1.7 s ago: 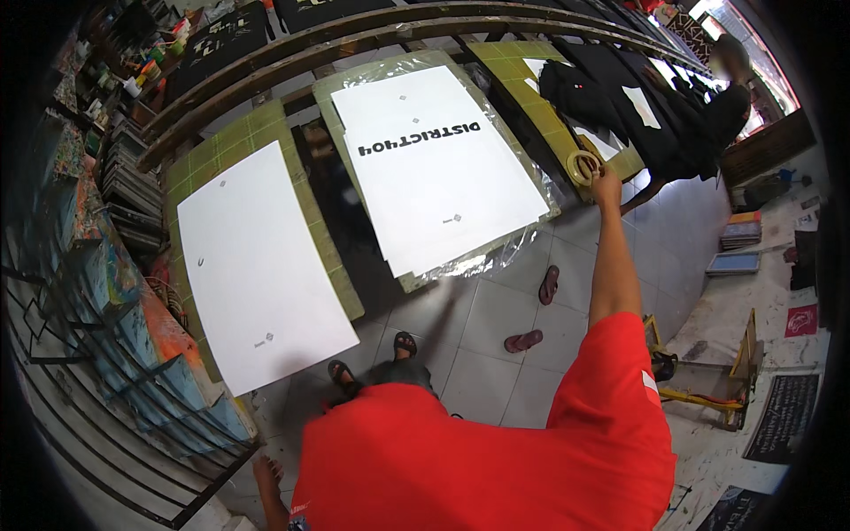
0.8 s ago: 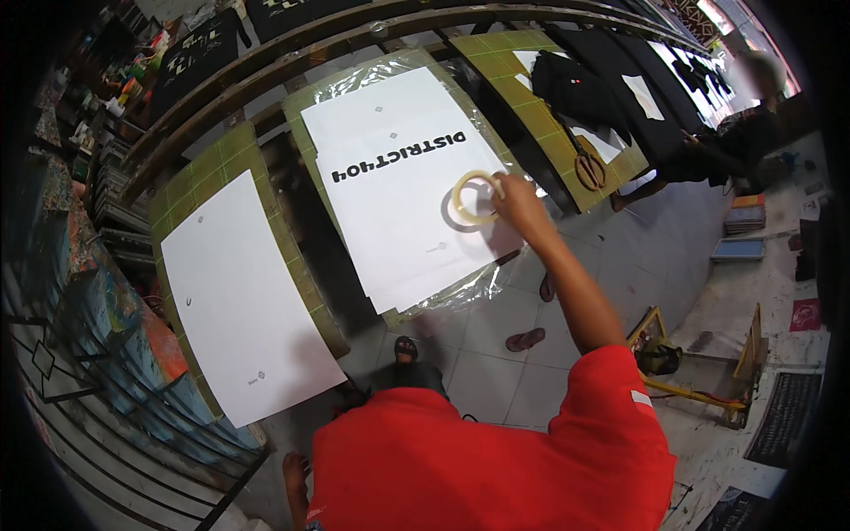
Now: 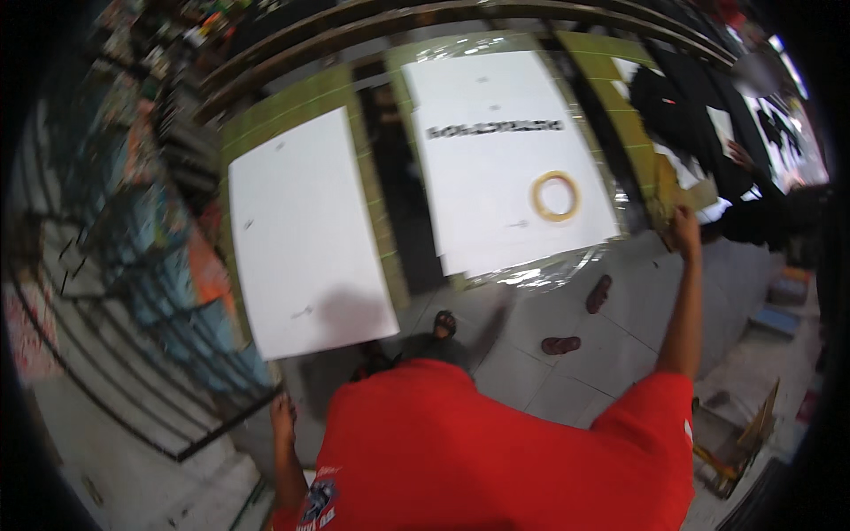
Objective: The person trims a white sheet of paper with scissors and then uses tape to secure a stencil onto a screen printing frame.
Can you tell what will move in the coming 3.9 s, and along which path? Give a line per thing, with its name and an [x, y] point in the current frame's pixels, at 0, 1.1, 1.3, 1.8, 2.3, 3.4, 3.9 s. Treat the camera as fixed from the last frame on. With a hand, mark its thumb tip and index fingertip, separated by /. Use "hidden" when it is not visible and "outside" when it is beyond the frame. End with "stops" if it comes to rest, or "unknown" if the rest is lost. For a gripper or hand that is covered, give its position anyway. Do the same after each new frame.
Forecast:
large scissors: [668, 202] [379, 341] [388, 322] [437, 289] [340, 389] [300, 360] [295, 362]
white paper sheet with small printed marks: [305, 232] [331, 222] [328, 227] [343, 208] [356, 221] [344, 225] [342, 235]
left hand: [284, 395]/[289, 400] [281, 331]/[291, 333] [287, 343]/[298, 346] [326, 312]/[328, 319] [344, 326]/[343, 332] [317, 326]/[318, 327] [310, 335]/[308, 337]
right hand: [673, 207]/[671, 208] [353, 325]/[365, 338] [360, 315]/[375, 324] [416, 282]/[433, 299] [322, 390]/[330, 396] [295, 356]/[291, 361] [296, 356]/[289, 358]

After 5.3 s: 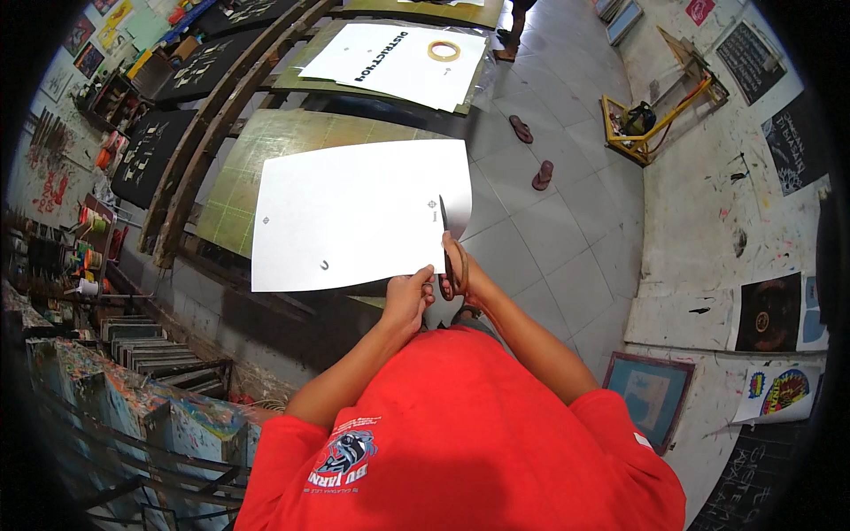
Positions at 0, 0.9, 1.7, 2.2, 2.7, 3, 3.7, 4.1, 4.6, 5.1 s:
large scissors: [449, 252] [438, 224] [431, 192] [411, 173] [413, 164] [404, 164] [444, 136] [418, 123] [415, 103] [398, 105]
white paper sheet with small printed marks: [356, 215] [341, 218] [326, 218] [315, 218] [316, 218] [313, 220] [315, 225] [315, 226] [315, 231] [308, 238]
left hand: [431, 266]/[430, 271] [423, 266]/[423, 272] [423, 264]/[423, 268] [413, 255]/[414, 264] [416, 255]/[419, 264] [407, 255]/[410, 266] [390, 286]/[390, 293] [380, 300]/[379, 306] [381, 308]/[383, 309] [368, 318]/[367, 320]
right hand: [448, 231]/[440, 261] [430, 209]/[425, 222] [426, 176]/[417, 196] [406, 153]/[403, 177] [408, 143]/[403, 168] [401, 140]/[404, 170] [430, 149]/[445, 154] [416, 135]/[426, 131] [412, 114]/[419, 115] [409, 125]/[414, 122]

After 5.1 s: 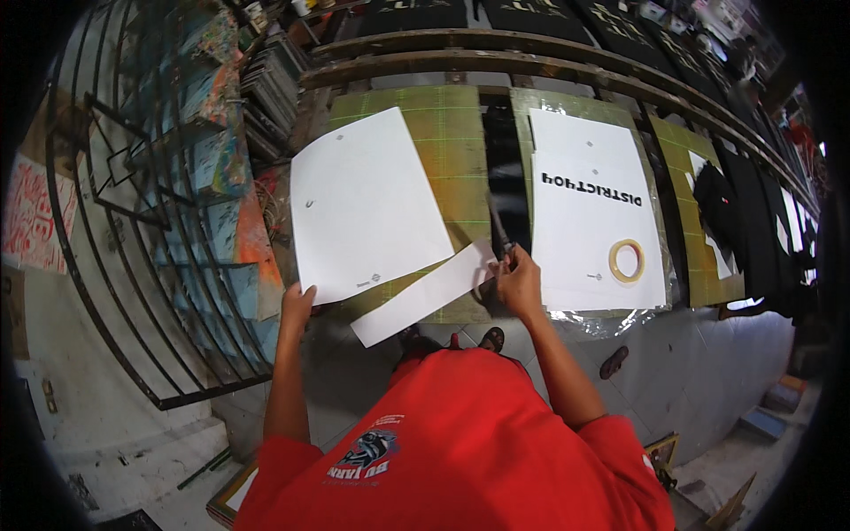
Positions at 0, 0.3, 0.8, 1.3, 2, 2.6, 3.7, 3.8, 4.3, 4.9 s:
large scissors: [501, 242] [695, 235] [713, 289] [691, 249] [701, 267] stops
white paper sheet with small printed marks: [365, 206] [344, 214] [339, 210] [335, 214] [359, 217] [381, 225] [400, 227] stops
narrow white paper strip: [425, 295] [607, 210] [696, 232] [686, 222] stops
left hand: [312, 287]/[314, 286] [291, 298]/[293, 291] [288, 290]/[289, 284] [280, 300]/[281, 296] [307, 297]/[307, 288] [323, 290]/[322, 287] [339, 300]/[328, 284] stops
right hand: [498, 260]/[504, 264] [670, 237]/[675, 247] [700, 284]/[698, 297] [687, 261]/[693, 265] [470, 247]/[464, 255] [468, 287]/[472, 283] [486, 290]/[495, 284] stops

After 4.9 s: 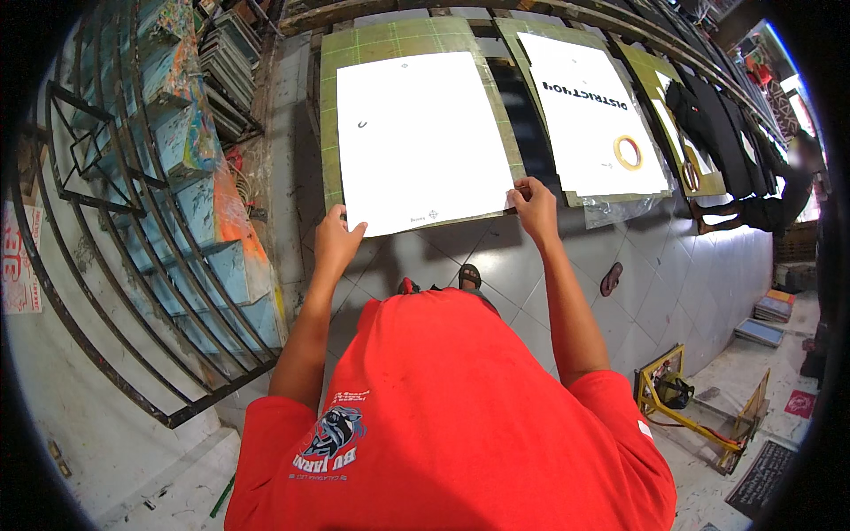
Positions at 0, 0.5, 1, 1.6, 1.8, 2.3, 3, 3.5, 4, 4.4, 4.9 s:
roll of clear yellowish tape: [627, 153] [627, 153] [627, 153] [627, 153] [627, 153] [622, 155] [579, 245] [558, 249] [556, 247] [561, 242] [561, 239]
left hand: [364, 223]/[345, 211] [363, 225]/[347, 212] [364, 226]/[346, 212] [359, 225]/[331, 201] [344, 235]/[317, 218] [420, 255]/[407, 240] [590, 265]/[569, 259] [576, 262]/[554, 267] [575, 263]/[556, 264] [573, 262]/[551, 268] [567, 255]/[562, 253]
right hand: [512, 192]/[518, 187] [513, 192]/[518, 187] [513, 192]/[517, 187] [513, 189]/[521, 177] [566, 179]/[576, 169] [622, 174]/[633, 158] [591, 253]/[580, 231] [565, 248]/[547, 229] [566, 246]/[555, 228] [565, 249]/[558, 225] [573, 244]/[567, 217]

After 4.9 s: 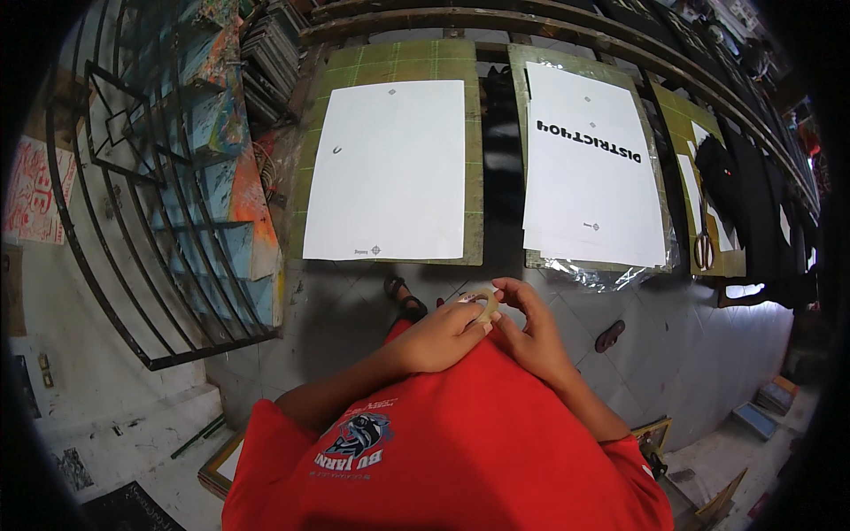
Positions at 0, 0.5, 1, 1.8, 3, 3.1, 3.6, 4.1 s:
roll of clear yellowish tape: [481, 307] [485, 312] [452, 294] [449, 324] [434, 278] [446, 275] [426, 319] [269, 334]
left hand: [485, 324]/[487, 319] [480, 309]/[475, 331] [407, 262]/[415, 304] [408, 293]/[436, 283] [391, 263]/[409, 246] [405, 264]/[422, 247] [429, 301]/[427, 288] [304, 330]/[297, 321]
right hand: [496, 314]/[498, 283] [496, 313]/[492, 291] [475, 294]/[483, 277] [468, 313]/[476, 298] [455, 286]/[461, 260] [472, 271]/[474, 252] [447, 300]/[447, 280] [322, 327]/[313, 318]

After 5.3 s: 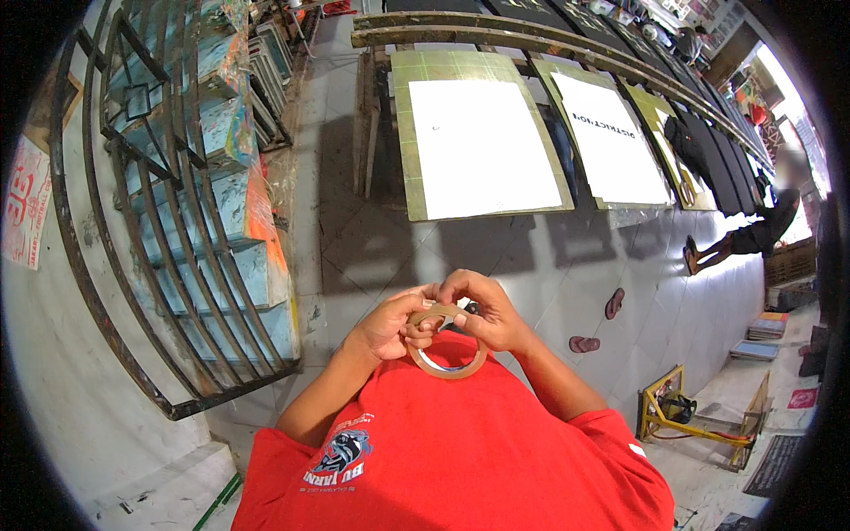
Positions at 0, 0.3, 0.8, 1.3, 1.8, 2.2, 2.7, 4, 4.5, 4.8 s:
roll of clear yellowish tape: [446, 341] [441, 342] [448, 318] [443, 338] [443, 340] [446, 337] [450, 337] [462, 327] [480, 318] [473, 314]
left hand: [426, 302]/[441, 300] [424, 303]/[440, 301] [441, 306]/[440, 292] [441, 333]/[444, 301] [443, 333]/[447, 304] [444, 329]/[448, 300] [453, 329]/[454, 300] [464, 336]/[460, 297] [477, 341]/[477, 317] [480, 326]/[469, 321]
right hand: [454, 322]/[447, 304] [446, 319]/[434, 297] [464, 300]/[446, 283] [447, 308]/[442, 284] [447, 321]/[446, 295] [450, 321]/[451, 287] [456, 312]/[455, 287] [478, 325]/[469, 298] [496, 330]/[493, 302] [511, 320]/[517, 293]

